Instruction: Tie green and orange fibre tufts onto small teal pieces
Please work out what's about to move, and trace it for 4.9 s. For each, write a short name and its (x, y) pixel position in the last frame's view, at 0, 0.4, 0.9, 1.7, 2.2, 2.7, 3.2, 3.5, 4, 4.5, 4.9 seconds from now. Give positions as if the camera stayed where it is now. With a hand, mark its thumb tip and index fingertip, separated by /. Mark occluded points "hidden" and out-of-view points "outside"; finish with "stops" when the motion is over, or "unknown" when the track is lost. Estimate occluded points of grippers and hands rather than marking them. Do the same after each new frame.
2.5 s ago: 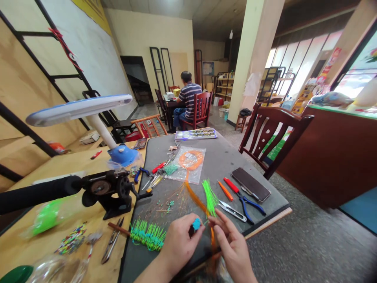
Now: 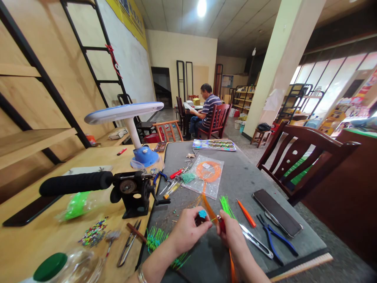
red lighter: (222, 225) (229, 221) (229, 220) (247, 201) (245, 206) stops
small teal-tipped bundle: (202, 214) (201, 212) (202, 215) (196, 208) (198, 207) (201, 210) (199, 207) (199, 207) (201, 208) (201, 211) (200, 215)
thin green fibre strand: (214, 219) hidden hidden (203, 235) hidden hidden hidden hidden hidden hidden hidden
left hand: (212, 223)/(210, 226) (213, 222)/(210, 224) (213, 226)/(211, 227) (211, 216)/(206, 218) (210, 213)/(206, 215) (207, 215)/(209, 220) (209, 210)/(207, 214) (209, 210)/(206, 216) (209, 211)/(207, 217) (213, 213)/(208, 220) (214, 217)/(212, 223)
right hand: (221, 206)/(218, 232) (218, 216)/(214, 216) (215, 216)/(215, 219) (244, 202)/(243, 201) (210, 210)/(208, 214) (207, 207)/(208, 213) (208, 210)/(209, 209) (210, 215)/(212, 210) (209, 213)/(210, 209) (208, 213)/(211, 208) (214, 210)/(212, 209)

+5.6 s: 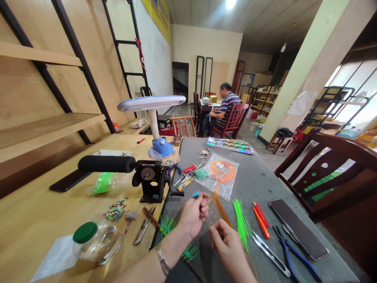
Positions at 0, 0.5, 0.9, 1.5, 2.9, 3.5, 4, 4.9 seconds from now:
small teal-tipped bundle: (196, 195) (210, 204) (199, 194) (198, 195) (202, 204) (200, 201) (203, 199) (205, 203)
thin green fibre strand: (209, 214) (210, 212) (211, 211) (212, 215) (220, 220) (220, 221) (215, 213) (213, 219)
left hand: (205, 190)/(206, 195) (224, 212)/(221, 217) (210, 198)/(208, 202) (211, 198)/(208, 202) (201, 209)/(203, 210) (202, 207)/(203, 208) (214, 211)/(210, 210) (214, 216)/(212, 214)
right hand: (209, 225)/(213, 238) (221, 215)/(220, 224) (213, 215)/(213, 226) (214, 222)/(213, 229) (221, 221)/(224, 231) (220, 221)/(222, 231) (219, 219)/(221, 226) (215, 222)/(217, 226)

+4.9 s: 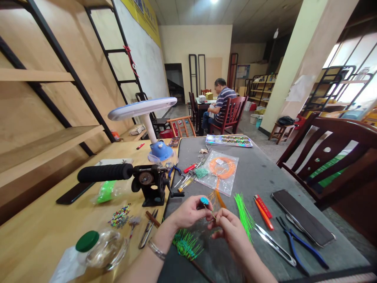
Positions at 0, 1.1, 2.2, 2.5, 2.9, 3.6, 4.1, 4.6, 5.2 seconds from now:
small teal-tipped bundle: (204, 201) (204, 201) (205, 205) (205, 206) (205, 203) (214, 212) (212, 209) (214, 214) (215, 215)
thin green fibre strand: (213, 216) hidden hidden hidden hidden hidden (225, 219) (223, 223) (222, 223)
left hand: (213, 213)/(212, 211) (216, 214)/(214, 209) (218, 215)/(216, 215) (218, 215)/(217, 216) (217, 211)/(215, 214) (226, 219)/(226, 223) (223, 217)/(223, 219) (218, 222)/(222, 225) (220, 223)/(221, 226)
right hand: (215, 219)/(217, 222) (216, 214)/(219, 220) (218, 213)/(218, 215) (217, 213)/(214, 212) (217, 216)/(216, 216) (227, 207)/(229, 214) (228, 217)/(231, 224) (226, 225)/(229, 227) (225, 225)/(227, 226)

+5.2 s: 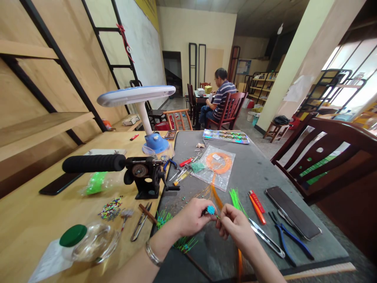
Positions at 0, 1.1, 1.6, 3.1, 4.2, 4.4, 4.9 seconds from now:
small teal-tipped bundle: (210, 210) (206, 201) (204, 201) (208, 201) (205, 198) stops
thin green fibre strand: (218, 218) (216, 215) (219, 206) (223, 208) (225, 204) stops
left hand: (215, 217)/(217, 220) (216, 205)/(215, 211) (212, 202)/(214, 197) (216, 208)/(216, 211) (217, 205)/(216, 209) stops
right hand: (220, 219)/(223, 220) (218, 216)/(220, 220) (223, 208)/(225, 214) (228, 207)/(229, 213) (232, 208)/(232, 214) (232, 209)/(233, 216) (235, 208)/(234, 205)

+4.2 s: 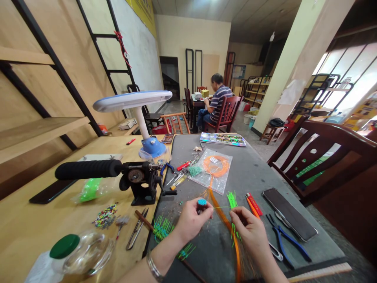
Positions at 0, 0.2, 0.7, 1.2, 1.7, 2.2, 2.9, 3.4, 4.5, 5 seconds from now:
orange tapered needle tool: (252, 208) (252, 208) (252, 208) (252, 208) (252, 208) (252, 208) (254, 208) (232, 211) (217, 216) (219, 220)
small teal-tipped bundle: (202, 202) (200, 202) (202, 203) (206, 209) (210, 216) (208, 208) (204, 205) (200, 200) (204, 204) (209, 209)
thin green fibre strand: (221, 208) (220, 206) (222, 206) (220, 212) (217, 220) (219, 217) hidden hidden hidden hidden
left hand: (213, 208)/(213, 213) (211, 207)/(211, 212) (213, 209)/(212, 213) (217, 214)/(219, 216) (217, 220)/(220, 223) (218, 215)/(216, 220) (216, 210)/(213, 215) (213, 205)/(211, 208) (217, 208)/(214, 214) (214, 211)/(215, 216)
right hand: (229, 211)/(229, 217) (229, 212)/(230, 219) (232, 211)/(231, 208) (221, 218)/(220, 223) (219, 219)/(220, 227) (221, 214)/(220, 219) (253, 210)/(257, 213) (237, 212)/(235, 215) (222, 218)/(217, 211) (221, 221)/(216, 215)

